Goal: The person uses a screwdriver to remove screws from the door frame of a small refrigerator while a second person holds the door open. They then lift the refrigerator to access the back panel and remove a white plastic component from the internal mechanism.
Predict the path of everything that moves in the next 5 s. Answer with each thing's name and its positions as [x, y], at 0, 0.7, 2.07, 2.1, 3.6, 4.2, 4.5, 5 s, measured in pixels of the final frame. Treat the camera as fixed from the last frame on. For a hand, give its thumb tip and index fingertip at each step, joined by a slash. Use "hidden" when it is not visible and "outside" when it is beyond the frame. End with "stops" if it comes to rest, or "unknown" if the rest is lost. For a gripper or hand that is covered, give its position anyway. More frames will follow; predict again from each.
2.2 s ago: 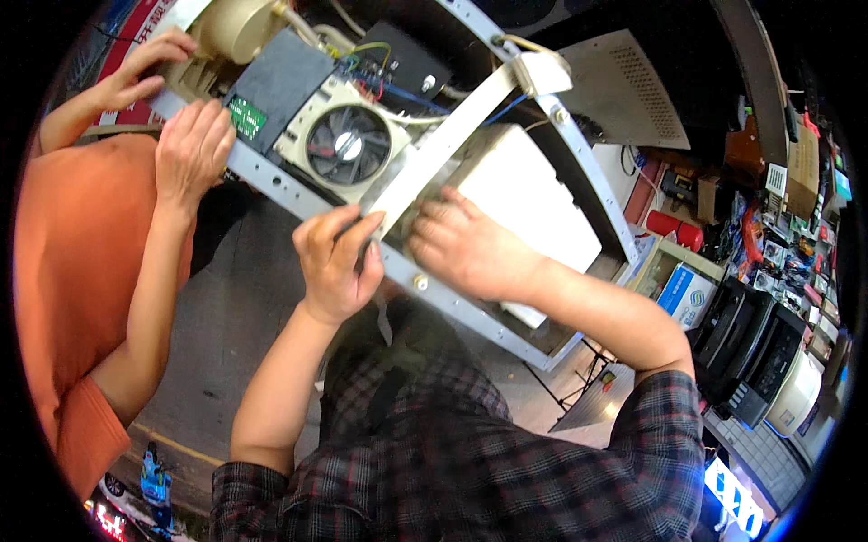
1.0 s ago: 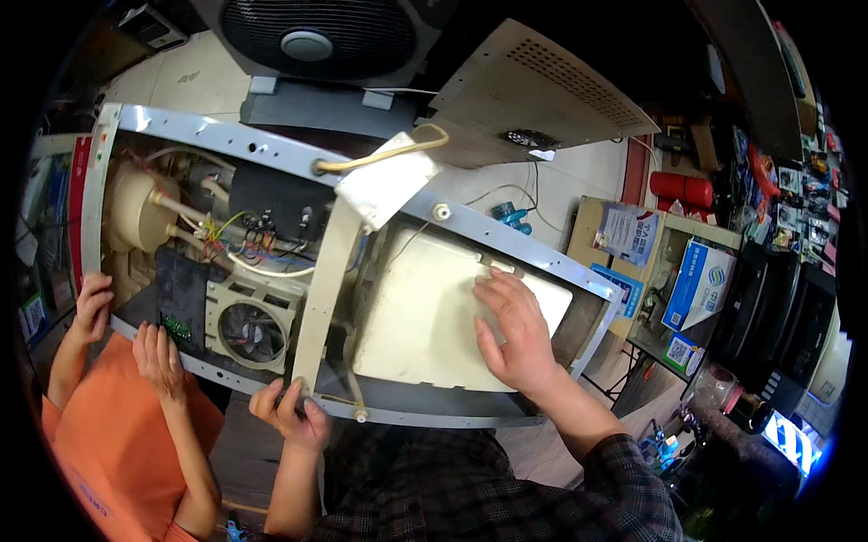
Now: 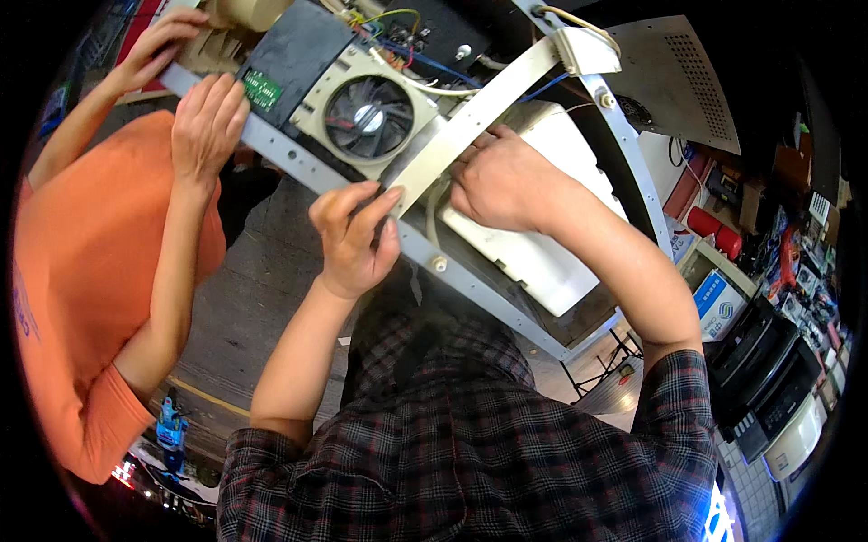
left hand: [387, 222]/[395, 193] [391, 213]/[408, 183] [394, 213]/[406, 186] [394, 213]/[407, 187] [393, 221]/[402, 192] [501, 186]/[464, 167] [503, 177]/[453, 158] [522, 189]/[451, 159]
right hand: [459, 192]/[473, 178] [436, 211]/[423, 202] [425, 184]/[406, 172] [425, 184]/[406, 172] [455, 192]/[445, 173] [623, 118]/[624, 91] [608, 120]/[606, 93] [608, 106]/[603, 64]

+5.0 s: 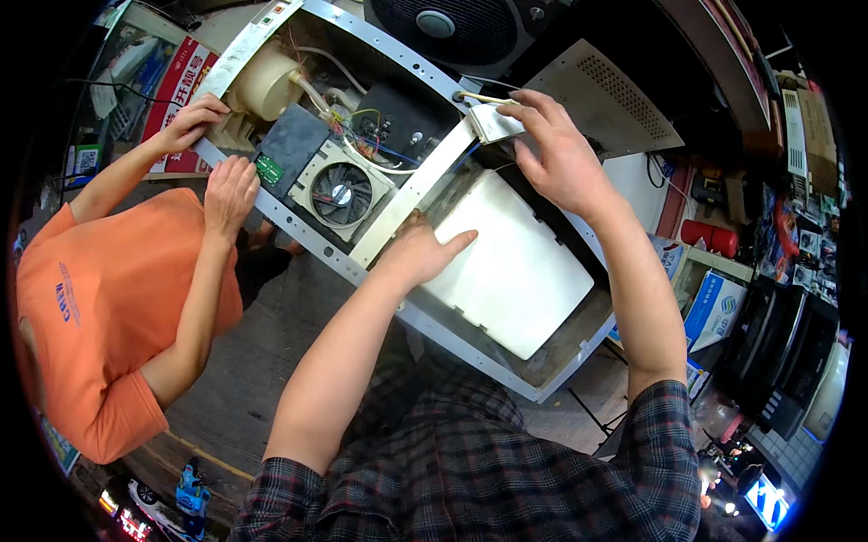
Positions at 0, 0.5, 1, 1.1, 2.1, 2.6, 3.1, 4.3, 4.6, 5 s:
small white folded piece: [496, 122] [498, 121] [479, 132] [472, 140] [484, 198] [461, 207] [445, 214] [436, 206] [435, 210] [434, 213]
left hand: [476, 236]/[421, 223] [475, 244]/[423, 224] [485, 231]/[420, 207] [481, 233]/[421, 209] [470, 222]/[424, 216] [469, 224]/[426, 208] [473, 233]/[424, 209] [472, 231]/[434, 202] stops
right hand: [520, 146]/[507, 113] [515, 150]/[509, 91] [490, 147]/[470, 100] [485, 160]/[465, 114] [486, 165]/[473, 168] [474, 214]/[472, 183] [467, 213]/[458, 190] [463, 203]/[443, 187] [462, 209]/[444, 195] [459, 209]/[444, 198]

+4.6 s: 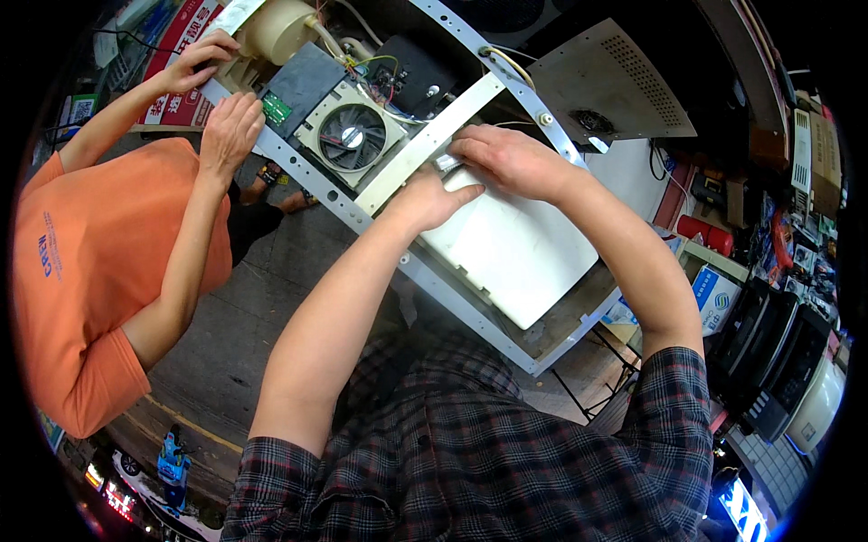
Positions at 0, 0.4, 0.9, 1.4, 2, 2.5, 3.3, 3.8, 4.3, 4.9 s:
small white folded piece: [448, 163] [446, 166] [451, 166] [463, 161] [460, 164] [454, 166] [449, 181] [455, 188] hidden hidden
right hand: [473, 165]/[456, 150] [470, 166]/[455, 153] [475, 163]/[457, 154] [501, 150]/[476, 141] [499, 155]/[474, 145] [484, 162]/[463, 150] [464, 173]/[461, 165] [462, 170]/[459, 164] [502, 160]/[486, 146] [473, 149]/[472, 144]

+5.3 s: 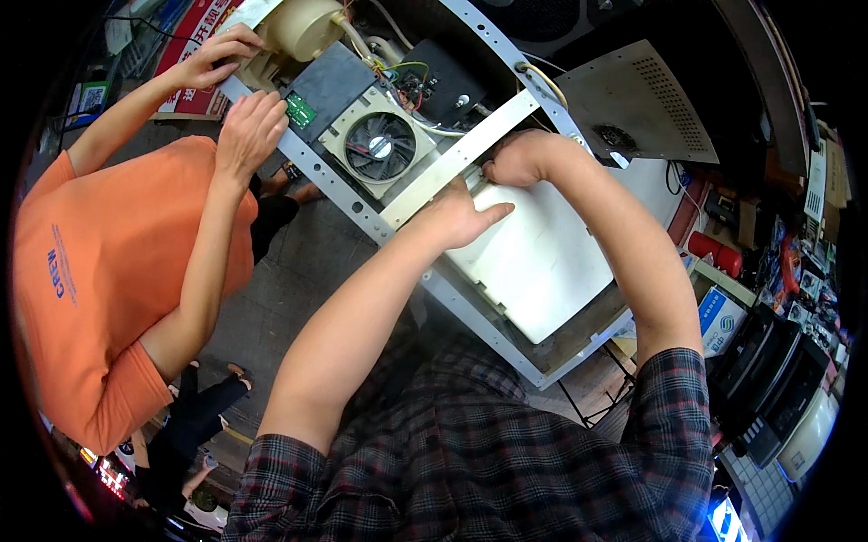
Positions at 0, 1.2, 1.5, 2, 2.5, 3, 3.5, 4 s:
left hand: [512, 210]/[451, 178] [467, 309]/[469, 274] [471, 308]/[476, 276] [474, 306]/[477, 277] [475, 304]/[479, 276] [477, 312]/[480, 270] [476, 317]/[481, 268] [475, 321]/[481, 271]
right hand: [490, 170]/[496, 166] [488, 196]/[500, 186] [482, 212]/[483, 201] [455, 232]/[472, 216] [455, 207]/[475, 200] [450, 202]/[466, 194] [451, 209]/[459, 200] [437, 214]/[433, 209]

